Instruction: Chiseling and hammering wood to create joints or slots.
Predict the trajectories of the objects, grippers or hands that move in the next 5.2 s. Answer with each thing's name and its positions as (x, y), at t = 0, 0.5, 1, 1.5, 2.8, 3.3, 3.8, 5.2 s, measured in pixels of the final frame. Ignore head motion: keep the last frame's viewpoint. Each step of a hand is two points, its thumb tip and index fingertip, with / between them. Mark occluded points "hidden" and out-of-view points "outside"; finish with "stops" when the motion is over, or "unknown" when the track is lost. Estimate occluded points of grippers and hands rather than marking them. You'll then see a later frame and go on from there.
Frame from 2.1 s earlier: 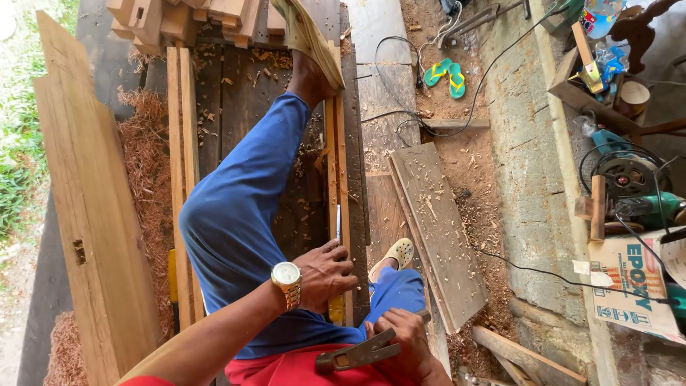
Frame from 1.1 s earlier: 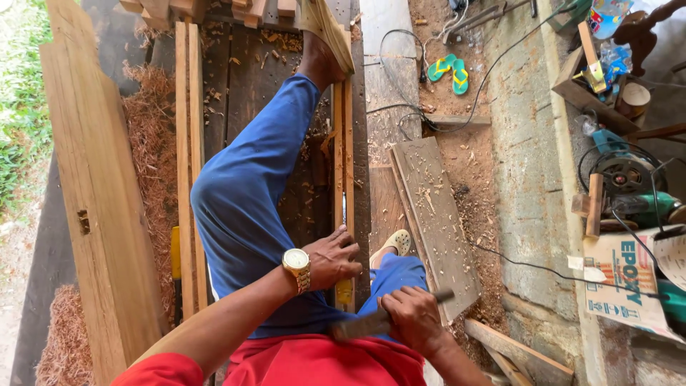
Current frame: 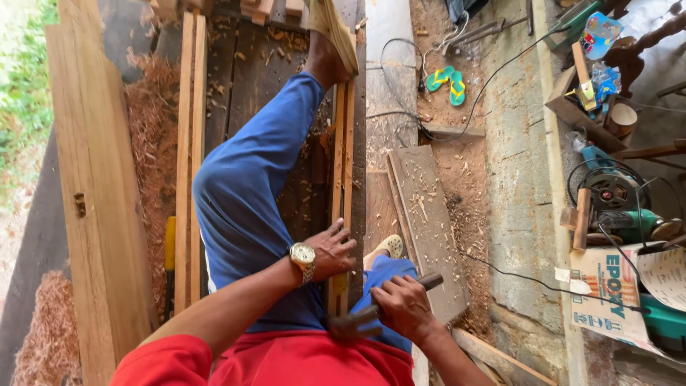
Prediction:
claw hammer: (373, 311) (374, 305) (370, 305) (372, 299) (372, 289) (369, 290) (372, 269) (381, 249)
yellow-handled chisel: (341, 247) (341, 248) (338, 247) (340, 246) (342, 217) (339, 217) (341, 216) (341, 195)
left hand: (346, 270)/(348, 264) (345, 255)/(353, 250) (341, 266)/(345, 263) (345, 260)/(346, 257) (340, 242)/(352, 238) (340, 239)/(347, 237) (345, 235)/(349, 231) (341, 206)/(349, 206)
right hand: (378, 294)/(382, 295) (376, 288)/(387, 293) (379, 293)/(383, 295) (380, 291)/(384, 294) (371, 270)/(384, 274) (365, 270)/(380, 278) (382, 255)/(388, 262) (390, 241)/(396, 246)

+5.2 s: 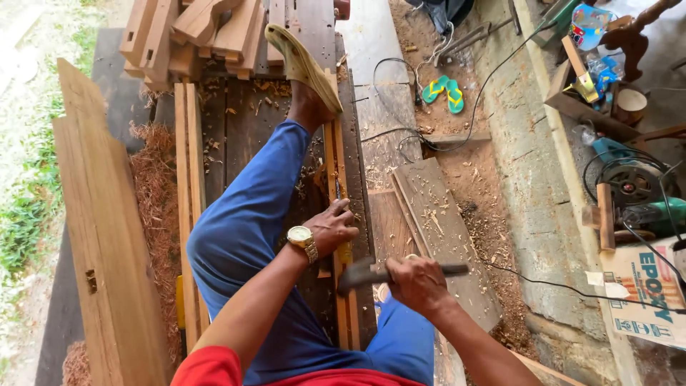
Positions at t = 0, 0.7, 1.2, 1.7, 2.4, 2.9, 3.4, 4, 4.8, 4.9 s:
claw hammer: (386, 274) (392, 306) (396, 285) (398, 330) (391, 285) (386, 304) (384, 292) (384, 282) (382, 283) (382, 295)
yellow-handled chisel: (341, 222) (343, 250) (345, 244) (345, 243) (343, 238) (346, 235) (344, 231) (343, 221) (358, 200) (349, 228)
left hand: (342, 234)/(350, 232) (347, 278)/(358, 267) (351, 270)/(357, 257) (352, 265)/(356, 258) (349, 261)/(352, 258) (349, 249)/(357, 242) (351, 251)/(355, 245) (347, 243)/(357, 235) (358, 237)/(369, 234) (348, 250)/(363, 245)
right hand: (394, 265)/(400, 270) (403, 297)/(408, 294) (404, 281)/(413, 285) (395, 297)/(403, 303) (400, 275)/(406, 279) (397, 294)/(402, 293) (393, 276)/(398, 281) (395, 272)/(398, 271) (389, 278)/(400, 285) (389, 285)/(401, 295)

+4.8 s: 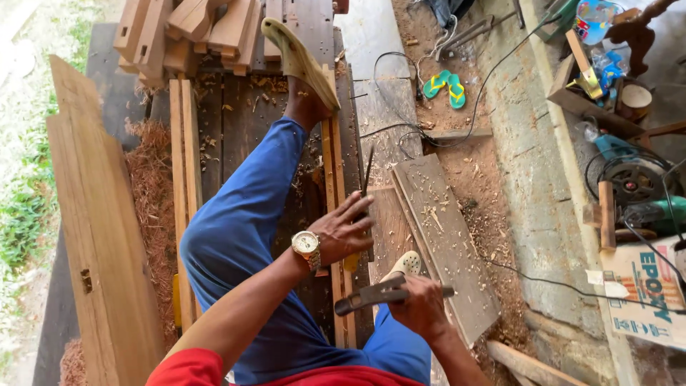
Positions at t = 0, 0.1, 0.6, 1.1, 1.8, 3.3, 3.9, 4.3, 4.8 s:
claw hammer: (381, 294) (381, 307) (371, 332) (372, 347) (377, 286) (376, 308) (391, 274) (381, 275) (385, 260)
yellow-handled chisel: (359, 209) (349, 238) (337, 261) (337, 254) (336, 236) (343, 239) (341, 222) (340, 217) (336, 203)
left hand: (358, 246)/(369, 244) (347, 260)/(363, 254) (337, 294)/(348, 281) (340, 280)/(350, 275) (336, 258)/(343, 253) (344, 263)/(357, 249) (339, 238)/(353, 229) (340, 235)/(351, 230) (339, 221)/(352, 219)
right hand: (388, 289)/(399, 296) (388, 296)/(400, 307) (373, 311)/(391, 318) (380, 320)/(384, 320) (375, 287)/(388, 292) (387, 300)/(393, 295) (396, 267)/(408, 271) (388, 272)/(393, 273) (388, 257)/(396, 261)

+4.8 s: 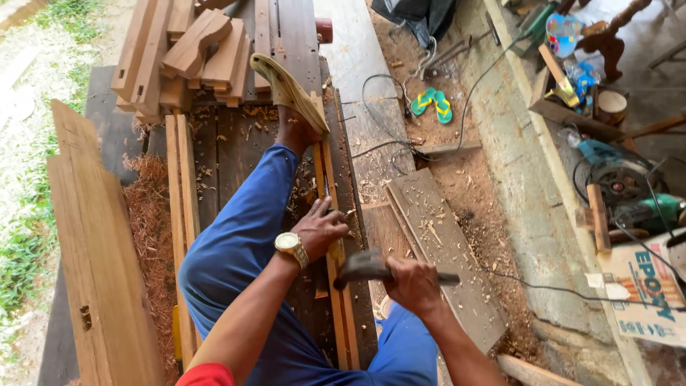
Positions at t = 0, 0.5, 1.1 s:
claw hammer: (382, 270) (457, 325) (465, 336)
yellow-handled chisel: (330, 217) (393, 338) (434, 317)
left hand: (334, 235)/(347, 232) (412, 348)/(410, 333) (356, 217)/(343, 187)
right hand: (385, 266)/(393, 270) (435, 331)/(447, 333) (442, 329)/(446, 323)

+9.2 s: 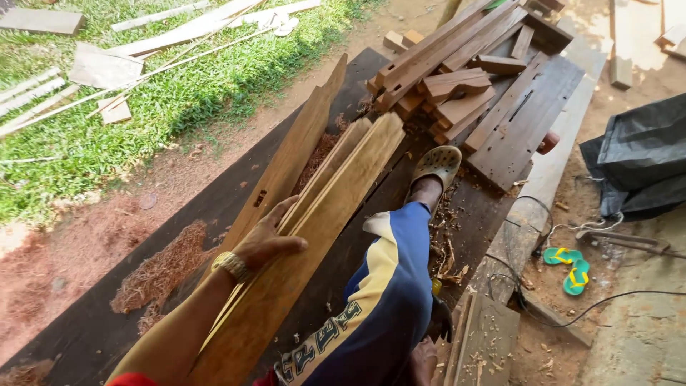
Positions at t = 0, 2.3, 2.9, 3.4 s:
claw hammer: (437, 327) hidden hidden (431, 363)
grooved wooden board: (305, 252) (86, 367) (92, 372) (92, 372)
grooved wooden board: (289, 220) (51, 370) (71, 364) (71, 364)
left hand: (306, 247)/(298, 195) outside/(65, 333) (202, 288)/(170, 253) (260, 277)/(253, 252)
right hand: (414, 337)/(420, 344) (357, 351)/(367, 360) (385, 308)/(388, 316) (417, 353)/(420, 366)

